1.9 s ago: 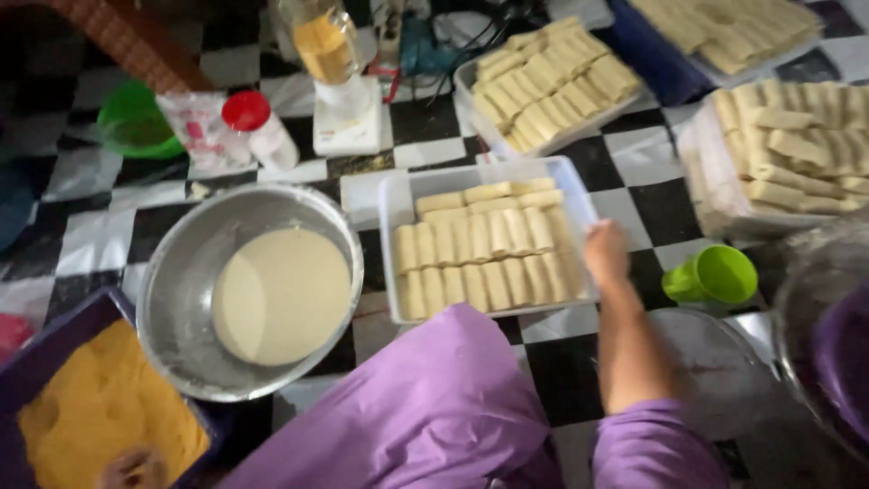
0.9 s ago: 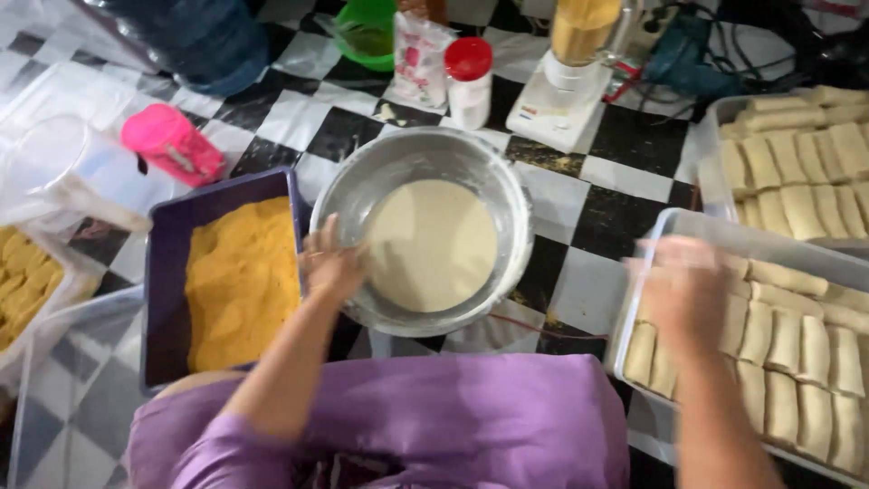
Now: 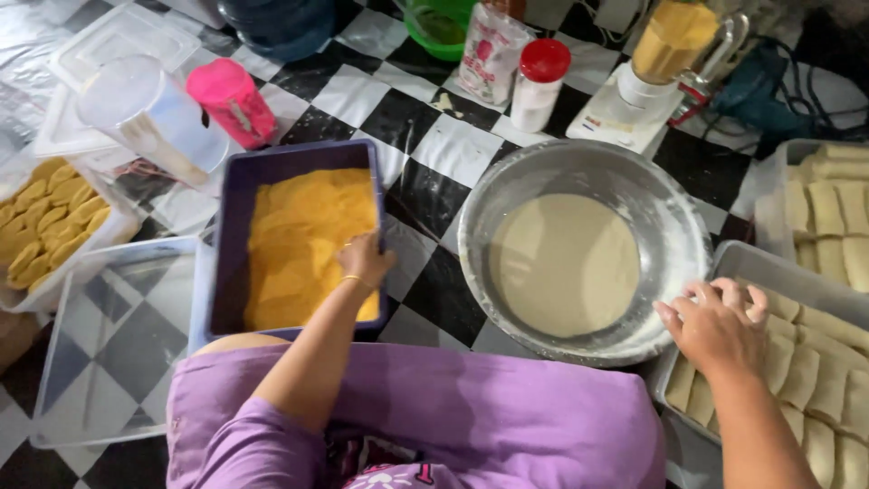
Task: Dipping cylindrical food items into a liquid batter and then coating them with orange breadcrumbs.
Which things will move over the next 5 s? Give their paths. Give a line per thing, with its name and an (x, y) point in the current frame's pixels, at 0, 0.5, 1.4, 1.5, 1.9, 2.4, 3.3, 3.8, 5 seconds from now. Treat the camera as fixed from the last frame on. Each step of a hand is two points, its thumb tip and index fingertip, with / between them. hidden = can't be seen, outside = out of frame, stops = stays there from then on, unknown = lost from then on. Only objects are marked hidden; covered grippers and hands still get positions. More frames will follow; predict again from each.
clear rectangular tub of pale rolls: (781, 374) (781, 374) (781, 374) (781, 374) (824, 387) (809, 377) stops
metal bowl of batter: (584, 253) (583, 231) stops
purple tray of orange breadcrumbs: (299, 242) (389, 206) (394, 194) stops
cylindrical pastry roll: hidden hidden hidden hidden hidden outside (568, 244) (558, 240) (431, 252)
left hand: (387, 256)/(382, 249) (458, 264)/(462, 230) (349, 210)/(349, 192) (358, 208)/(361, 199) (322, 320)/(330, 285) (349, 281)/(351, 251) (446, 240)/(449, 225) (442, 241)/(436, 229) (436, 247)/(437, 243)
right hand: (661, 303)/(678, 309) (687, 371)/(703, 350) outside outside outside outside (565, 247)/(577, 233) (558, 228)/(550, 229) (495, 218)/(495, 213)

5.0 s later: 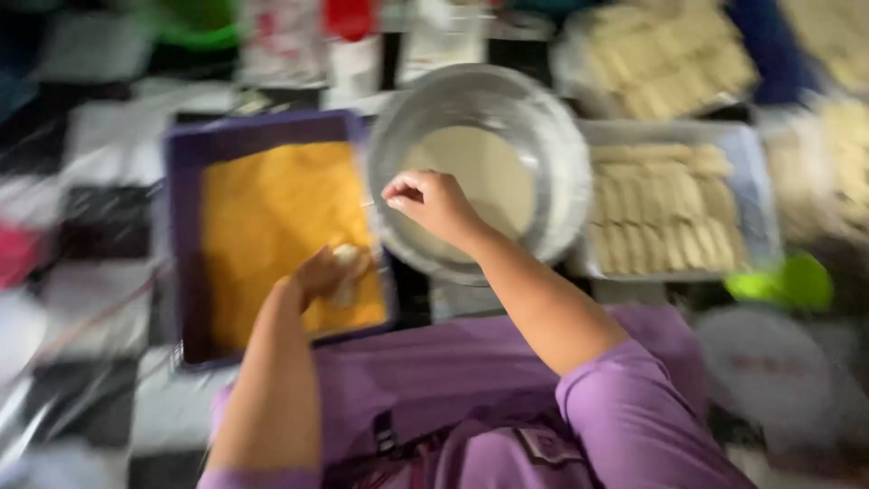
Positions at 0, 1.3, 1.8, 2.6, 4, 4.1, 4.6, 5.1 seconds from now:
cylindrical pastry roll: (345, 272) (324, 259) (256, 181) stops
cylindrical pastry roll: hidden (466, 191) (455, 188) (483, 186) (303, 275) (306, 271) (324, 258) (306, 177)
cylindrical pastry roll: hidden hidden hidden hidden (672, 199) (683, 191) (463, 184) (449, 188)
left hand: (348, 264)/(343, 260) (330, 281)/(321, 261) (275, 202)/(248, 203) (302, 241)/(267, 233) (291, 251)/(294, 239) (319, 273)/(303, 259) (337, 279)/(330, 261) (291, 194)/(274, 185)
right hand: (396, 203)/(394, 198) (473, 198)/(473, 189) (440, 174)/(436, 171) (465, 183)/(468, 170) (665, 195)/(674, 202) (680, 184)/(686, 181) (469, 191)/(470, 187) (434, 170)/(431, 176)

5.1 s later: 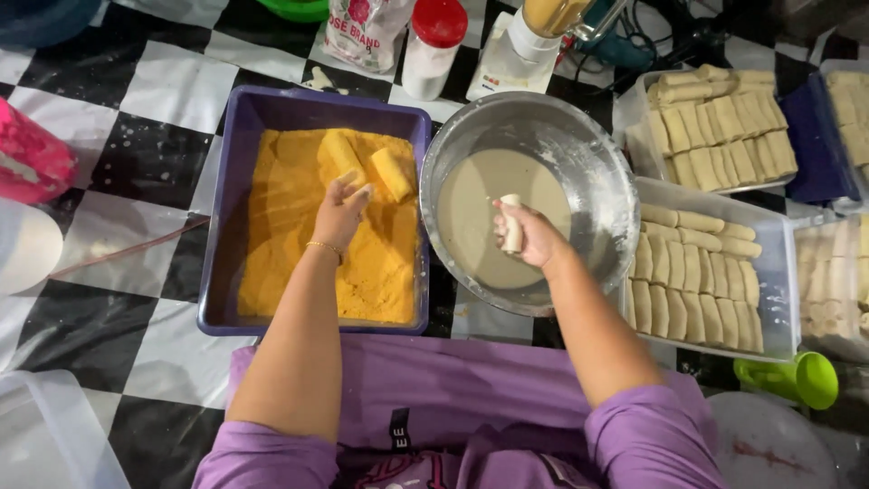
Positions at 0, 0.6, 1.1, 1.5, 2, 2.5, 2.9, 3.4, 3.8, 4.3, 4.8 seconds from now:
cylindrical pastry roll: (512, 224) (514, 222) (553, 196) (491, 205) (353, 274) (349, 259) (370, 257) (364, 266) (368, 165) stops
cylindrical pastry roll: hidden hidden hidden hidden hidden (680, 283) (709, 259) (516, 229) (516, 222) (511, 225) (397, 245)
left hand: (371, 191)/(354, 177) (380, 217)/(369, 221) (403, 240)/(385, 231) (358, 261)/(361, 252) (370, 279)/(357, 270) (321, 226)/(318, 242) (380, 268)/(356, 257) (380, 277)/(371, 248) (348, 190)/(323, 166) (366, 242)/(330, 223) (392, 225)/(380, 225)
right hand: (506, 205)/(500, 209) (535, 195)/(499, 218) (576, 163)/(554, 165) (496, 220)/(492, 196) (462, 213)/(462, 207) (679, 281)/(684, 293) (710, 254)/(721, 250) (517, 237)/(523, 224) (507, 202)/(504, 204) (528, 185)/(502, 206) (426, 210)/(425, 206)

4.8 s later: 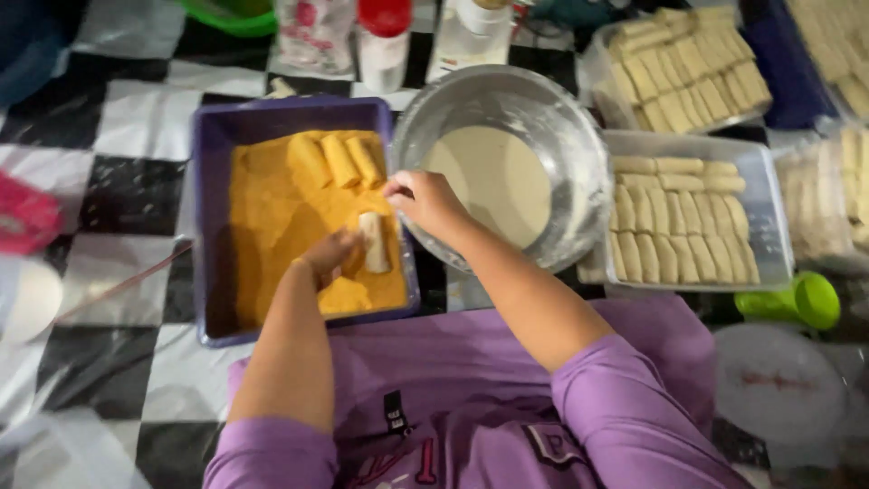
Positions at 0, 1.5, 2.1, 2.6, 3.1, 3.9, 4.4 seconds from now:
cylindrical pastry roll: (373, 242) (343, 267) (249, 207) stops
cylindrical pastry roll: hidden (488, 204) (482, 192) (466, 187) (361, 244) (336, 250) (343, 269)
cylindrical pastry roll: hidden hidden hidden hidden hidden (648, 198) (488, 205)
left hand: (363, 223)/(355, 226) (356, 260)/(345, 261) (247, 215)/(256, 226) (322, 245)/(297, 256) (372, 266)/(353, 259) (336, 233)/(337, 238) (363, 274)/(341, 258)
right hand: (389, 202)/(388, 198) (491, 212)/(494, 206) (474, 172)/(466, 175) (461, 171)/(454, 154) (444, 176)/(443, 172) (641, 199)/(653, 197) (484, 218)/(491, 199)

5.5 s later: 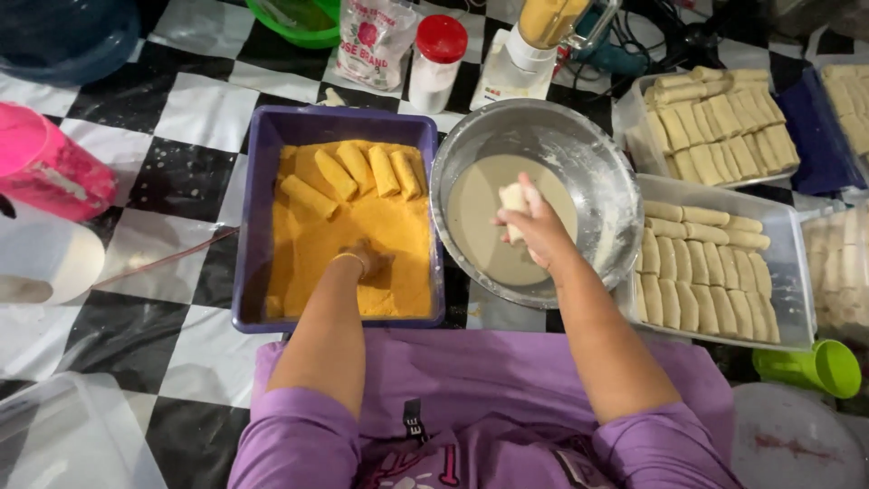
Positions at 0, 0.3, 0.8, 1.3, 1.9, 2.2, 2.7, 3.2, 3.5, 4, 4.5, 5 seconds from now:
cylindrical pastry roll: (515, 211) (401, 253) (380, 248) (383, 248) (386, 261) (353, 216) (304, 178) stops
cylindrical pastry roll: hidden hidden (652, 248) (666, 241) (524, 216) (513, 221) (513, 217) (418, 253) (389, 267) (380, 254) (391, 246) (384, 240)
cylindrical pastry roll: hidden hidden hidden hidden hidden hidden hidden hidden hidden (647, 262) (657, 244) (529, 220)
left hand: (383, 271)/(376, 261) (386, 227)/(383, 240) (375, 232)/(356, 232) (390, 231)/(388, 231) (403, 245)/(393, 251) (350, 199)/(342, 205) (389, 228)/(374, 213) (396, 230)/(381, 247) (408, 277)/(392, 256) (361, 226)/(353, 229) (394, 265)/(388, 252) (388, 242)/(382, 230)
right hand: (499, 209)/(518, 184) (421, 242)/(418, 229) (647, 241)/(655, 238) (661, 245)/(668, 242) (525, 230)/(529, 212) (514, 219)/(512, 212) (502, 205)/(501, 210) (426, 248)/(421, 235) (476, 211)/(478, 203) (637, 244)/(643, 250) (668, 236)/(662, 235) (527, 233)/(531, 215)

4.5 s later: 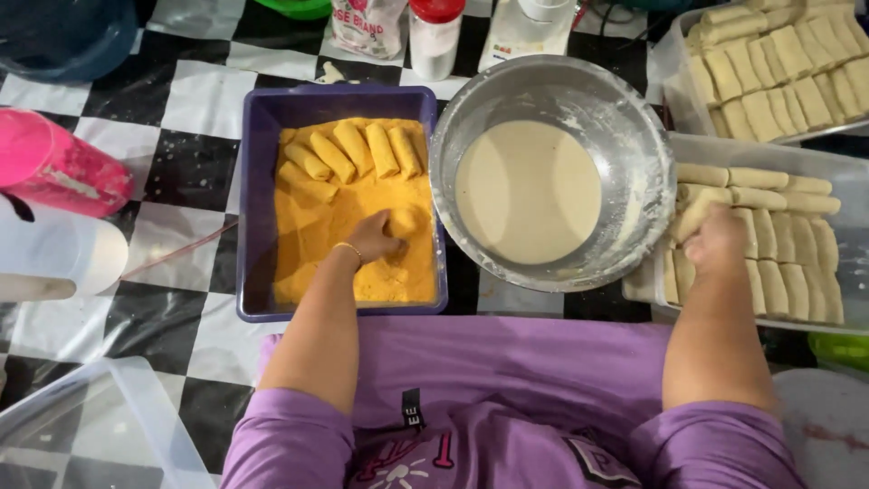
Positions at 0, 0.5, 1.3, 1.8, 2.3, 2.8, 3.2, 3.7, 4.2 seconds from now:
cylindrical pastry roll: (399, 228) (394, 221) (354, 160) stops
cylindrical pastry roll: (697, 215) (551, 193) (525, 210) (426, 243) (406, 230) (394, 247) (401, 256) (380, 248) (390, 255)
cylindrical pastry roll: hidden hidden hidden hidden hidden (836, 302) (802, 298) (799, 246) (547, 207)
left hand: (401, 247)/(397, 234) (397, 223)/(392, 211) (389, 226)/(371, 218) (397, 228)/(391, 235) (415, 254)/(402, 229) (359, 221)/(348, 240) (403, 245)/(394, 237) (365, 221)/(358, 236) (398, 263)/(386, 262)
right hand: (709, 205)/(702, 204) (546, 208)/(552, 188) (513, 192)/(513, 203) (430, 251)/(422, 231) (598, 177)/(603, 167) (807, 274)/(808, 281) (788, 286)/(798, 297) (816, 240)/(813, 238) (545, 213)/(550, 199)

